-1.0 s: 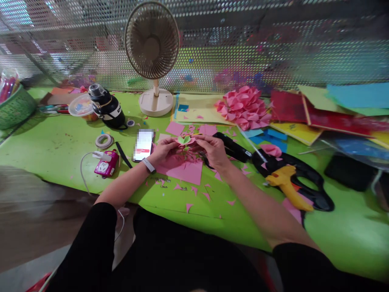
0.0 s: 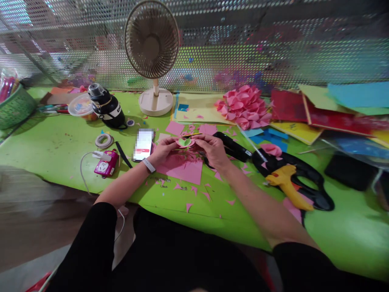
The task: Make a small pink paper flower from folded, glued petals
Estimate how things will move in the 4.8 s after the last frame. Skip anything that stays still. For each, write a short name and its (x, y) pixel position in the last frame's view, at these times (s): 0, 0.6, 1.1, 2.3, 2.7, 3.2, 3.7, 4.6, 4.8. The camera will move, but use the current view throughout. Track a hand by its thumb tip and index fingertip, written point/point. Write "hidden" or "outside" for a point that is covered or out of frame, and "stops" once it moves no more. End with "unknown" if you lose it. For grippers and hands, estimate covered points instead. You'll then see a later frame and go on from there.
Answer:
left hand: (182, 143)/(181, 141) (183, 145)/(185, 142) (182, 149)/(187, 143) (185, 149)/(189, 140) (186, 149)/(187, 139) (185, 153)/(187, 142) (185, 150)/(184, 142) stops
right hand: (194, 141)/(193, 139) (192, 146)/(189, 139) (190, 147)/(188, 145) (194, 142)/(192, 142) (191, 139)/(191, 142) (190, 142)/(191, 147) stops

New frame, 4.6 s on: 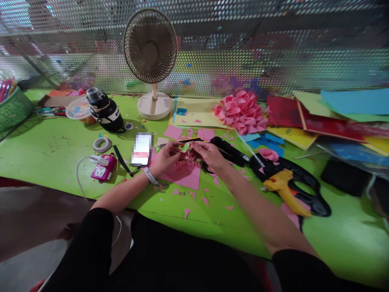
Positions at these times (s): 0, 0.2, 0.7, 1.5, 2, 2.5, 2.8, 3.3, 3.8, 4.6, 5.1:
right hand: (191, 144)/(188, 150) (192, 144)/(188, 150) (193, 142)/(189, 148) (193, 143)/(188, 142) (193, 146)/(189, 140) (191, 149)/(188, 144) (192, 149)/(189, 144) (192, 151)/(188, 146) (192, 150)/(186, 149) (190, 152)/(187, 152) (187, 154)/(181, 155)

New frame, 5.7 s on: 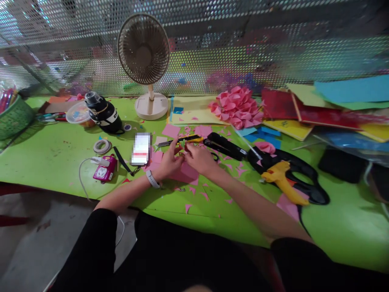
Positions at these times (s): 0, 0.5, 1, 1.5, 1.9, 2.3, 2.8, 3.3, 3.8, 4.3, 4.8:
small folded pink paper flower: (182, 149) (184, 151) (185, 143) (188, 143) (188, 145) (184, 144) (185, 146) (184, 146) (186, 146) (185, 151) (188, 159)
left hand: (182, 157)/(180, 136) (182, 150)/(181, 139) (176, 143)/(179, 136) (178, 156)/(181, 157) (179, 150)/(179, 148) (178, 147)/(177, 145) (181, 150)/(181, 148) (179, 142)/(182, 146) (184, 147)/(181, 151) (181, 146)/(179, 149) (184, 158)/(180, 157)
right hand: (186, 154)/(183, 149) (188, 149)/(185, 152) (188, 145)/(188, 138) (191, 145)/(192, 141) (190, 146)/(191, 142) (193, 150)/(191, 144) (187, 147)/(185, 147) (187, 145)/(187, 140) (191, 143)/(188, 143) (185, 154)/(189, 154) (196, 169)/(199, 171)

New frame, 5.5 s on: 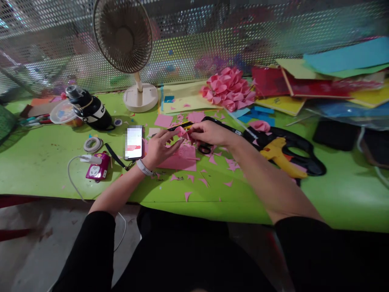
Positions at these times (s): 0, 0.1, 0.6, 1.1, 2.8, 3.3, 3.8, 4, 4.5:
small folded pink paper flower: (182, 132) (181, 134) (178, 129) (173, 126) (178, 135) stops
yellow hot glue gun: (278, 153) (278, 153) (278, 153) (278, 153) hidden hidden (200, 147) stops
left hand: (181, 141)/(179, 136) (181, 141)/(179, 136) (176, 134)/(172, 135) (172, 130)/(169, 130) (179, 139)/(174, 140) stops
right hand: (185, 138)/(189, 140) (184, 141)/(189, 142) (211, 116)/(209, 118) (290, 127)/(291, 127) unknown

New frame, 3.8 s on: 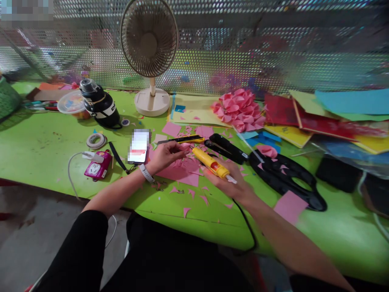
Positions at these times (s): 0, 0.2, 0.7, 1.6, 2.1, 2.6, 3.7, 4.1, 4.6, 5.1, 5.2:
small folded pink paper flower: (186, 147) (186, 147) (186, 147) (188, 147) (189, 145) (188, 143) (193, 145) (194, 147) (197, 150) (200, 159) (199, 159)
yellow hot glue gun: (210, 164) (210, 164) (209, 164) (213, 163) (298, 172) (287, 180) (286, 184) stops
left hand: (189, 154)/(183, 152) (189, 153)/(183, 153) (189, 153)/(183, 153) (188, 152)/(181, 152) (188, 149)/(183, 150) (189, 147)/(182, 147) (191, 148)/(185, 151) (191, 150)/(187, 153) (194, 154)/(190, 155) (198, 166)/(193, 161) (198, 166)/(193, 161)
right hand: (204, 169)/(208, 173) (204, 169)/(209, 174) (202, 169)/(213, 175) (207, 166)/(215, 170) (279, 174)/(303, 184) (278, 190)/(293, 179) (199, 171)/(198, 170) (197, 170)/(196, 169) (202, 168)/(202, 169) (198, 170)/(197, 170) (198, 170)/(197, 169)

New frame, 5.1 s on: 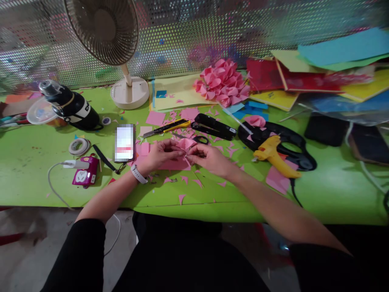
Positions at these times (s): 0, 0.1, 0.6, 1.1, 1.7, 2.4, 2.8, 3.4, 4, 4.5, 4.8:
small folded pink paper flower: (185, 146) (185, 146) (183, 144) (180, 143) (181, 148) (184, 149) (183, 150) (183, 153) (184, 158) (185, 159) (187, 160)
thin pink paper strip: (187, 160) (187, 160) (187, 155) (188, 152) (187, 149) (186, 158) (183, 158) (181, 163) hidden hidden hidden
left hand: (184, 154)/(180, 149) (184, 154)/(180, 149) (182, 149)/(177, 147) (180, 145)/(177, 150) (179, 149)/(175, 147) (187, 153)/(184, 154) (186, 156)/(179, 158) (185, 159)/(179, 159) (188, 169)/(186, 169) (187, 165)/(186, 163) (187, 164)/(186, 162)
right hand: (186, 158)/(186, 157) (185, 158)/(185, 157) (184, 157)/(186, 160) (189, 157)/(189, 159) (188, 153)/(189, 154) (186, 159)/(187, 161) (184, 162)/(184, 162) (188, 163)/(184, 164) (191, 166)/(179, 155) (192, 164)/(181, 155) (193, 162)/(182, 155)

